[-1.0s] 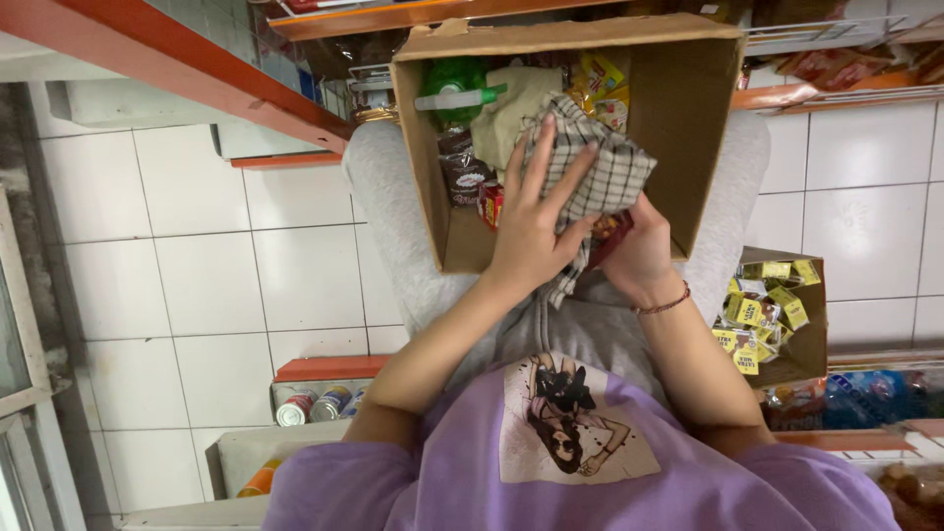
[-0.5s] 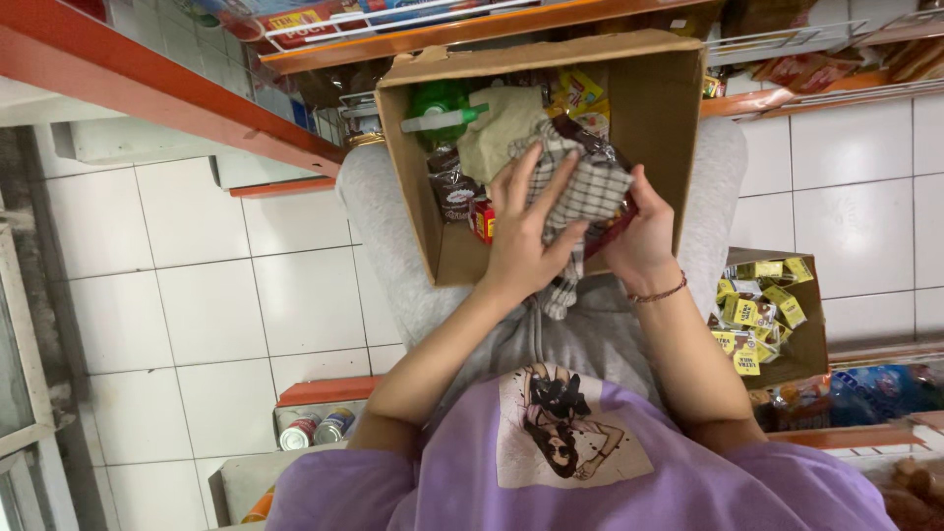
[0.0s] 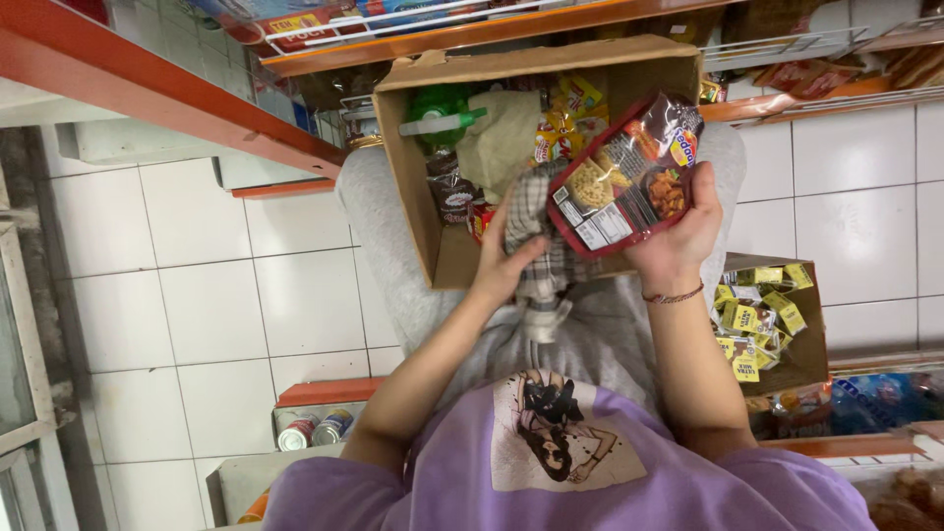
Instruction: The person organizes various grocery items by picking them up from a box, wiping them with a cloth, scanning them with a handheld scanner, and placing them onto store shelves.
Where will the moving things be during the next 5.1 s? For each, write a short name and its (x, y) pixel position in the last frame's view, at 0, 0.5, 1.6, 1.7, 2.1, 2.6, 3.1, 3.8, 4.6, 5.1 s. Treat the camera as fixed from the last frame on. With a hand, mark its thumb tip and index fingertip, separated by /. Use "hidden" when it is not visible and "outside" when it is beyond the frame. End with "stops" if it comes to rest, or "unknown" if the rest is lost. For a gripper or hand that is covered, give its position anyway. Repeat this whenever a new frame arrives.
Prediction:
checkered cloth: (540, 243) (587, 236) (587, 217) (577, 221) (567, 195) (478, 169) (481, 177) stops
dark red Sedaap pouch: (627, 177) (657, 180) (632, 163) (638, 165) (626, 163) (642, 163) (609, 178) (638, 192) (689, 169) (621, 172)
black handheld barcode scanner: hidden hidden hidden hidden hidden (565, 217) (565, 217) (565, 217) (573, 193) (595, 281)
left hand: (547, 248)/(523, 187) (578, 263)/(590, 222) (614, 288)/(650, 233) (587, 277)/(622, 217) (587, 262)/(629, 215) (508, 211)/(486, 153) (598, 218)/(590, 151) (564, 155)/(580, 143) (550, 215)/(568, 187) (559, 335)/(582, 293)
right hand: (710, 161)/(667, 135) (679, 170)/(688, 136) (694, 167)/(642, 127) (713, 164)/(652, 123) (669, 171)/(616, 143) (717, 146)/(667, 116) (631, 179)/(669, 119) (685, 202)/(647, 189) (730, 213)/(722, 168) (672, 195)/(641, 178)

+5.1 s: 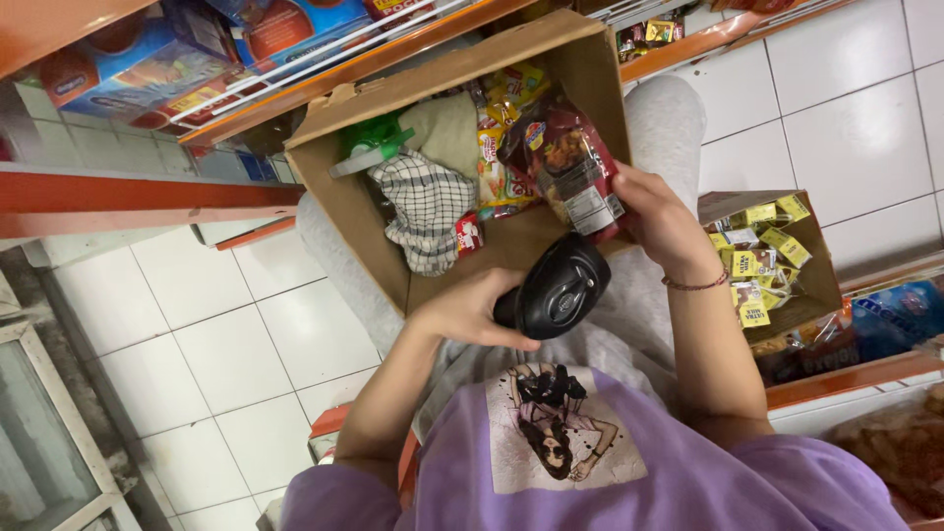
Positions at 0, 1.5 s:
dark red Sedaap pouch: (563, 165) (607, 141)
black handheld barcode scanner: (555, 289) (507, 195)
left hand: (529, 351)/(547, 301) (493, 209)/(489, 176)
right hand: (619, 179)/(586, 166) (657, 164)/(625, 146)

